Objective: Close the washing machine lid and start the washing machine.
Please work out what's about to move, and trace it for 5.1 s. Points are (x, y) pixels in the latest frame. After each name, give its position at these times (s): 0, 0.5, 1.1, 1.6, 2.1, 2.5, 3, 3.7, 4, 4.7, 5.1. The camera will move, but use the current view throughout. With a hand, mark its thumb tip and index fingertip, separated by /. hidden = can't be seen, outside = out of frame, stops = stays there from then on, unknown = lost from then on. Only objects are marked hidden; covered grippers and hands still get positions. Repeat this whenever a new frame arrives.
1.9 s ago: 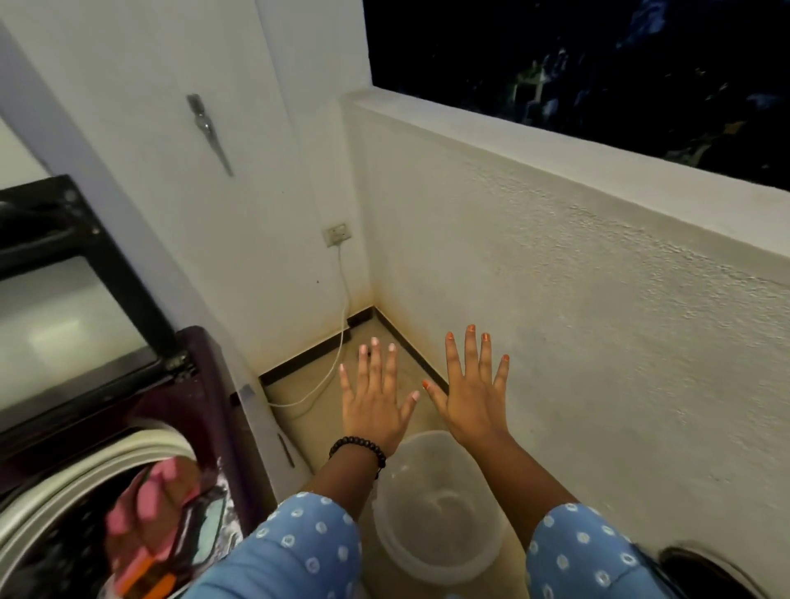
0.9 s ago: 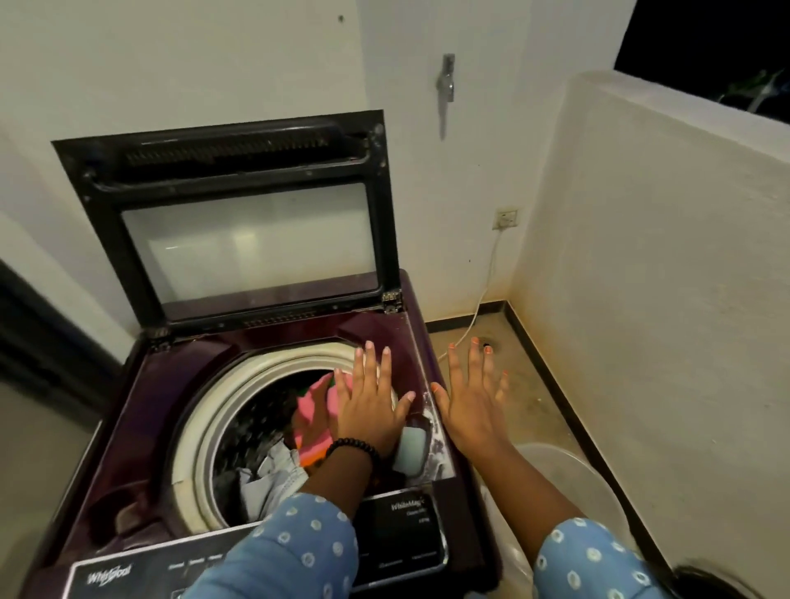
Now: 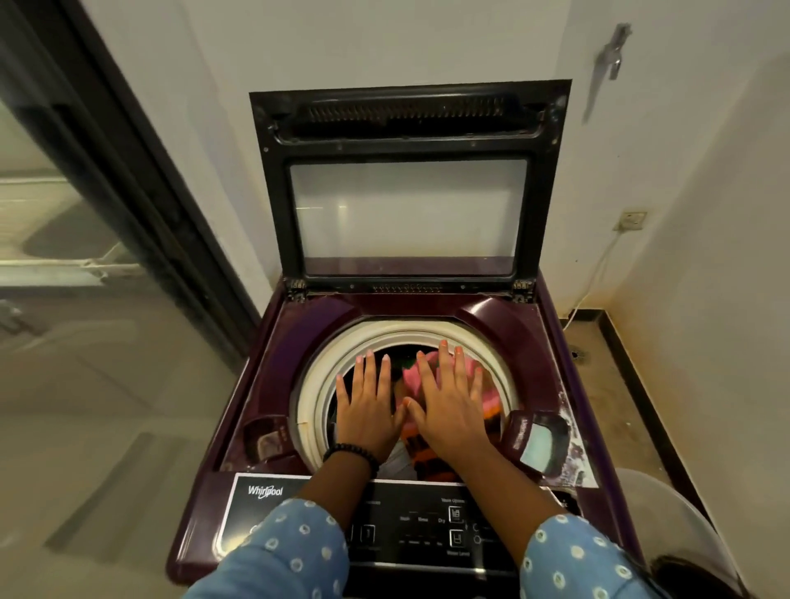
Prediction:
maroon washing machine lid with glass window: (410, 196) (410, 196) (410, 196) (410, 196) (407, 196) (404, 199) (402, 213) (407, 256) (406, 288) (405, 347) (408, 356)
left hand: (406, 398)/(380, 364) (382, 415)/(359, 378) (404, 286)/(386, 237) (401, 162)/(386, 101) (396, 144)/(378, 78) (398, 132)/(377, 67) (393, 137)/(372, 98) (391, 246)/(373, 205) (398, 298)/(382, 272) (378, 414)/(382, 422) (381, 439)/(381, 448)
right hand: (405, 396)/(422, 349) (382, 382)/(398, 335) (419, 296)/(436, 249) (402, 166)/(421, 107) (417, 136)/(438, 75) (415, 134)/(443, 78) (411, 149)/(442, 102) (404, 245)/(438, 210) (402, 301)/(435, 278) (412, 412)/(442, 439) (410, 439)/(436, 460)

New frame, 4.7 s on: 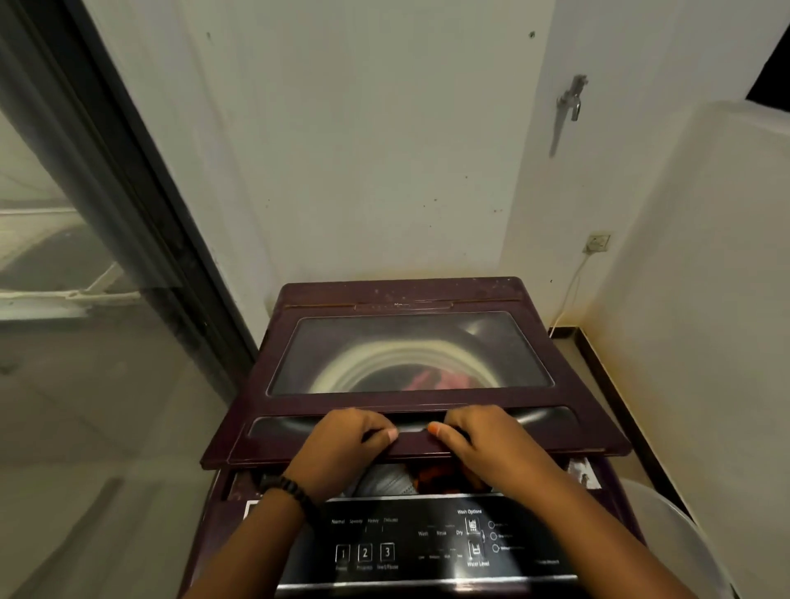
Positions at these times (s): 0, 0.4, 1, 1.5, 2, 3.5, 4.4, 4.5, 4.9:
maroon washing machine lid with glass window: (410, 364) (411, 375) (410, 381) (405, 379) (396, 402) stops
left hand: (394, 427)/(397, 436) (397, 453)/(396, 463) (397, 467)/(400, 469) (397, 464)/(400, 463) (400, 464)/(403, 464) (258, 498)/(236, 490) (248, 509)/(227, 500) (246, 509)/(227, 501) (242, 515)/(223, 508)
right hand: (428, 423)/(458, 447) (425, 451)/(451, 470) (425, 466)/(445, 482) (424, 469)/(445, 486) (426, 464)/(442, 480) outside/(346, 567) outside/(368, 525) outside/(373, 525) outside/(368, 556)

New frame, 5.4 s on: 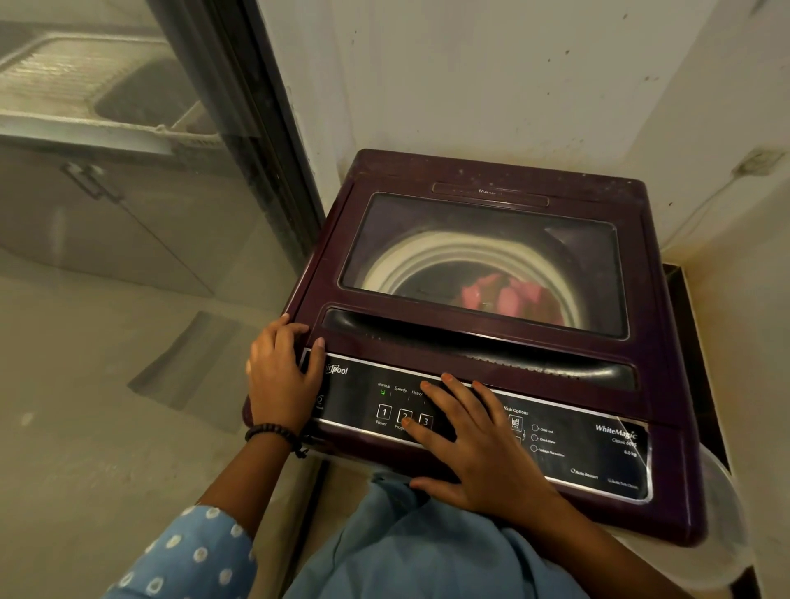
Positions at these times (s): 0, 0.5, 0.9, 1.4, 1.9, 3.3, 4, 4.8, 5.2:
left hand: (319, 343)/(304, 333) (318, 343)/(307, 333) (305, 350)/(292, 340) (296, 340)/(284, 332) (293, 335)/(282, 326) (315, 317)/(305, 309) (330, 315)/(319, 309) (336, 321)/(325, 314) (372, 323)/(341, 287)
right hand: (412, 475)/(411, 420) (406, 475)/(406, 403) (406, 456)/(420, 396) (495, 412)/(497, 417) (474, 422)/(473, 409) (412, 411)/(418, 389) (470, 391)/(483, 360) (541, 370)/(532, 354) (548, 374)/(540, 355)

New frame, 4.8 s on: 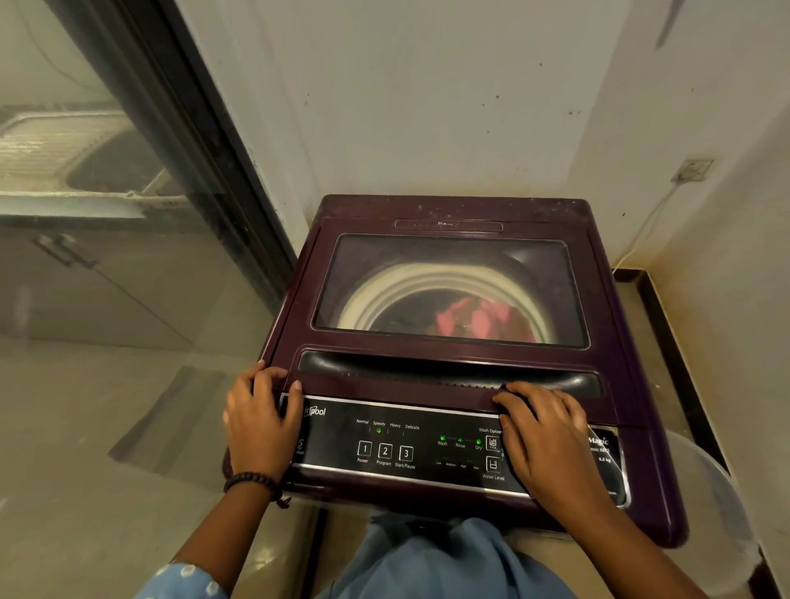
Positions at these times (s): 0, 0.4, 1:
left hand: (293, 387)/(282, 380) (327, 388)/(296, 349) (453, 383)/(422, 338)
right hand: (508, 418)/(499, 399) (515, 422)/(506, 400) (476, 400)/(483, 364)

